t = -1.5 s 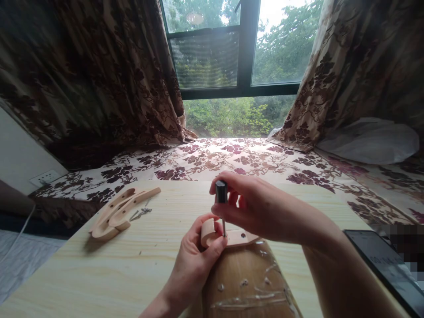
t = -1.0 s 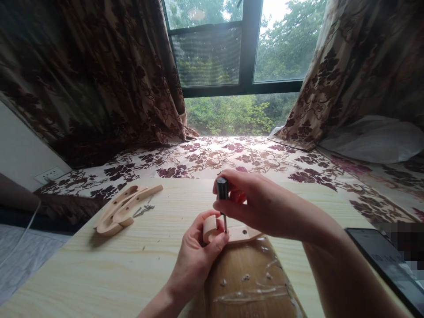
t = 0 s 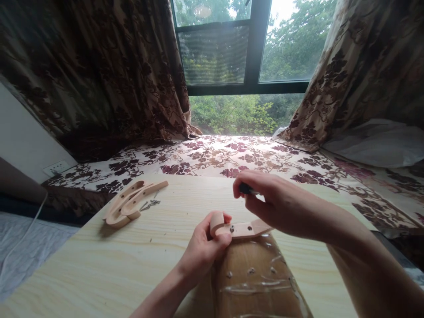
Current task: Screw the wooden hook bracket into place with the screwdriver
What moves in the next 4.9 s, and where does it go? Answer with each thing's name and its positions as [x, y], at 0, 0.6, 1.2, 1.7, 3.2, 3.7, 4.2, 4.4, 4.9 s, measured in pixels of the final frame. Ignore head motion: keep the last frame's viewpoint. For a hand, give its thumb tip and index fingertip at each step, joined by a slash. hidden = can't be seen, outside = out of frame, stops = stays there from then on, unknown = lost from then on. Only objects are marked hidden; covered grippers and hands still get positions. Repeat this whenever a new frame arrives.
black-handled screwdriver: [248, 190] [240, 223] [241, 213] [241, 223] [245, 237] [246, 185] [241, 194] [239, 197] [237, 196]
curved wooden hook bracket: [240, 231] [224, 230] [240, 232] [229, 232] [220, 226] [240, 233] stops
small metal screw: [232, 229] [232, 230] [232, 220] [233, 228] hidden [232, 232] stops
left hand: [232, 235]/[230, 221] [232, 239]/[226, 233] [231, 240]/[231, 226] [234, 240]/[231, 229] [237, 236]/[233, 230] [235, 233]/[229, 236] stops
right hand: [247, 201]/[240, 203] [241, 230]/[241, 238] [239, 215]/[241, 222] [240, 226]/[240, 232] [239, 236]/[233, 243] [224, 175]/[236, 192] [219, 193]/[231, 204] [217, 197]/[230, 209] [217, 194]/[227, 206]

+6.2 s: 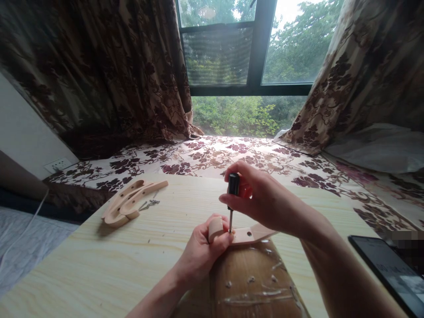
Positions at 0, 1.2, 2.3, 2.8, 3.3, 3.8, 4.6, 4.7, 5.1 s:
right hand: [224, 200]/[225, 185] [223, 206]/[233, 202] [226, 210]/[226, 208] [227, 205]/[229, 204] [221, 209]/[227, 209] [225, 209]/[224, 208] [227, 210]/[228, 206] [224, 207]/[230, 206] [227, 207]/[232, 208]

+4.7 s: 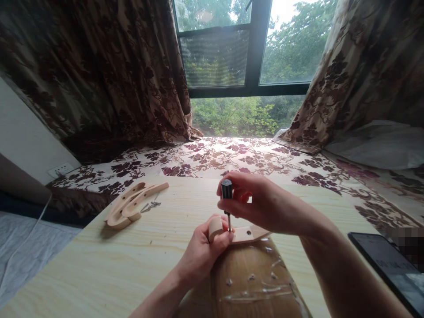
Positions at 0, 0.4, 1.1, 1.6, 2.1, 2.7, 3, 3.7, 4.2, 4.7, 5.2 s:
left hand: [235, 232]/[229, 238] [235, 232]/[230, 238] [235, 231]/[231, 237] [236, 232]/[231, 238] [237, 240]/[231, 234] [235, 246]/[233, 232] [235, 247]/[233, 233] [235, 245]/[232, 232] [237, 247]/[231, 237] stops

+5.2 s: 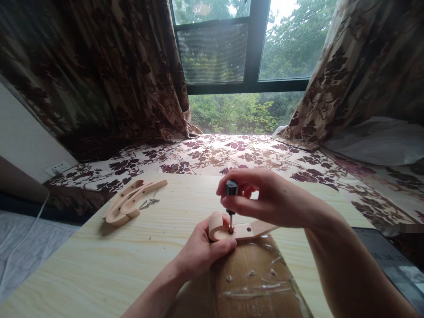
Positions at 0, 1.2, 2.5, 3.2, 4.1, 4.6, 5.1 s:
right hand: [222, 206]/[224, 205] [220, 200]/[224, 199] [219, 197]/[226, 201] [222, 203]/[225, 206] [220, 201]/[231, 206] [219, 198]/[228, 204] [221, 197]/[231, 203]

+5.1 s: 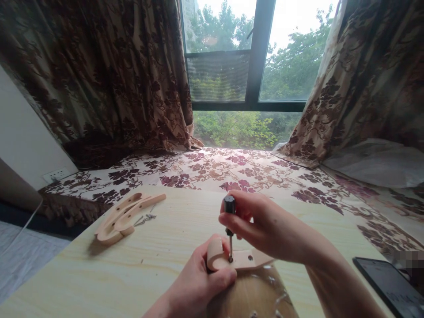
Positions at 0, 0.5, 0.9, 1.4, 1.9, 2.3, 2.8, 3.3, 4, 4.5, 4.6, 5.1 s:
black-handled screwdriver: [230, 218] [232, 219] [231, 221] [235, 220] [233, 220] [235, 226] [233, 221] [233, 220] [237, 222] [238, 224] [237, 224] [234, 223]
right hand: [224, 221]/[234, 228] [228, 226]/[223, 214] [229, 228]/[230, 228] [228, 223]/[232, 226] [226, 229]/[233, 233] [227, 234]/[232, 241] [224, 228]/[235, 234] [226, 228]/[239, 231] [230, 230]/[237, 232] [231, 230]/[234, 232] [232, 232]/[234, 236] [229, 231]/[237, 237]

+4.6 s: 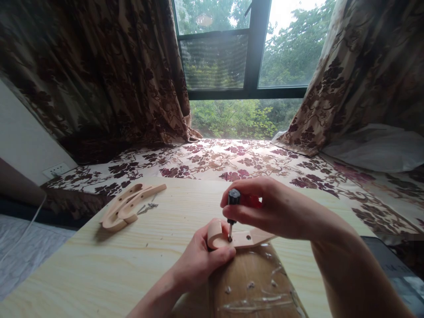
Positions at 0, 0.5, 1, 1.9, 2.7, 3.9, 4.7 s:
right hand: [228, 213]/[230, 217] [226, 212]/[234, 218] [224, 207]/[238, 214] [225, 213]/[234, 215] [230, 206]/[234, 205] [226, 203]/[231, 204] [225, 205]/[228, 207]

